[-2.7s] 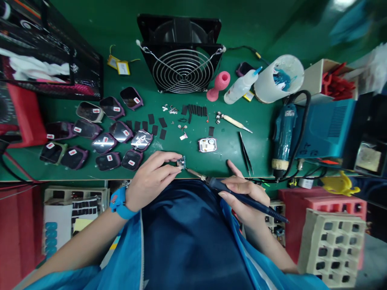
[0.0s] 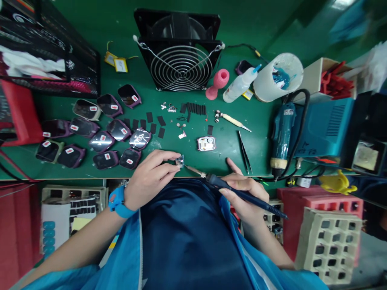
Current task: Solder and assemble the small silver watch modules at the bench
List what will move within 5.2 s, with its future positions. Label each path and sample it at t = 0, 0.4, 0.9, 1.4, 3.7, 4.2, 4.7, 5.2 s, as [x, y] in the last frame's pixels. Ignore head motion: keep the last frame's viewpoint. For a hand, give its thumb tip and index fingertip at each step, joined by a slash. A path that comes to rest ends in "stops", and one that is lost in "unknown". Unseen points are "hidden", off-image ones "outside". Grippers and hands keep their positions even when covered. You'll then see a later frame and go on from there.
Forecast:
dark blue soldering iron: [236, 193] [236, 193] [237, 192] [236, 192] outside stops
small watch circuit board: [180, 161] [180, 161] [179, 162] [179, 162] hidden [187, 183] [195, 211] [199, 216]
right hand: [221, 190]/[230, 192] [219, 190]/[227, 192] [220, 189]/[227, 191] [220, 189]/[227, 191] outside [199, 196]/[190, 195] [221, 235]/[205, 225] [223, 240]/[209, 226]

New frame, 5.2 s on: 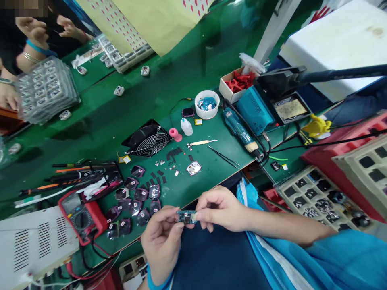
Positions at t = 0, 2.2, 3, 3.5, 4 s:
small watch circuit board: [187, 217] [264, 192] hidden hidden hidden
beige compartment tray of watch parts: [319, 203] [319, 203] [329, 194] [326, 197] [322, 199]
right hand: [192, 222]/[199, 222] [274, 201]/[262, 192] [361, 223]/[356, 222] [356, 226]/[351, 225] [360, 233]/[354, 232]

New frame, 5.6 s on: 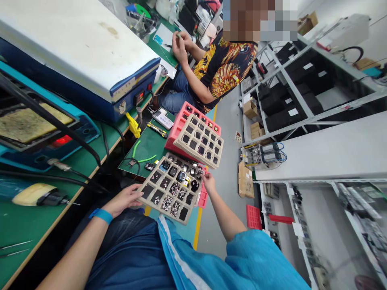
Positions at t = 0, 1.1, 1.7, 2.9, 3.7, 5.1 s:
black tweezers: [12, 249] [12, 249] [12, 249] [12, 249] outside outside
beige compartment tray of watch parts: [172, 188] [182, 181] [180, 185] stops
left hand: [148, 194]/[146, 188] [160, 194]/[157, 189] outside unknown
right hand: [202, 172]/[203, 171] [200, 172]/[201, 169] outside unknown

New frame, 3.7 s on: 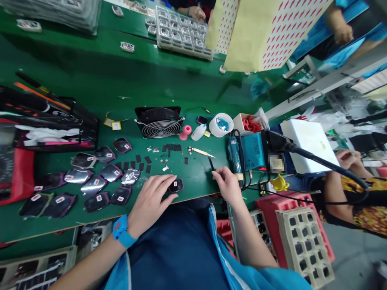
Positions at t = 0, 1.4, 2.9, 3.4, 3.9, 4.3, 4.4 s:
black tweezers: [212, 167] [203, 209] [206, 207] [205, 206] [205, 206] [205, 211] [205, 212]
left hand: [176, 192]/[177, 178] [176, 194]/[169, 203] stops
right hand: [212, 172]/[214, 176] [187, 201]/[182, 200] [187, 200]/[182, 197] [187, 198]/[181, 197] [187, 198]/[182, 197] [188, 201]/[181, 201] [187, 200]/[182, 200]

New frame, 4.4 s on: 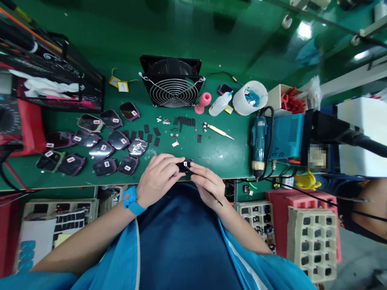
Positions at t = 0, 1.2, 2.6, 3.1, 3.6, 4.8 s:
black tweezers: [212, 194] [213, 188] [215, 184] [214, 183] [214, 172] [218, 150]
left hand: [183, 173]/[176, 179] [184, 172]/[176, 178] [183, 172]/[176, 178] [184, 172]/[183, 172] [183, 172]/[187, 171] [174, 166]/[179, 156]
right hand: [194, 180]/[188, 180] [194, 178]/[190, 176] [196, 175]/[190, 174] [196, 175]/[191, 174] [199, 168]/[196, 168] [205, 149]/[200, 150]

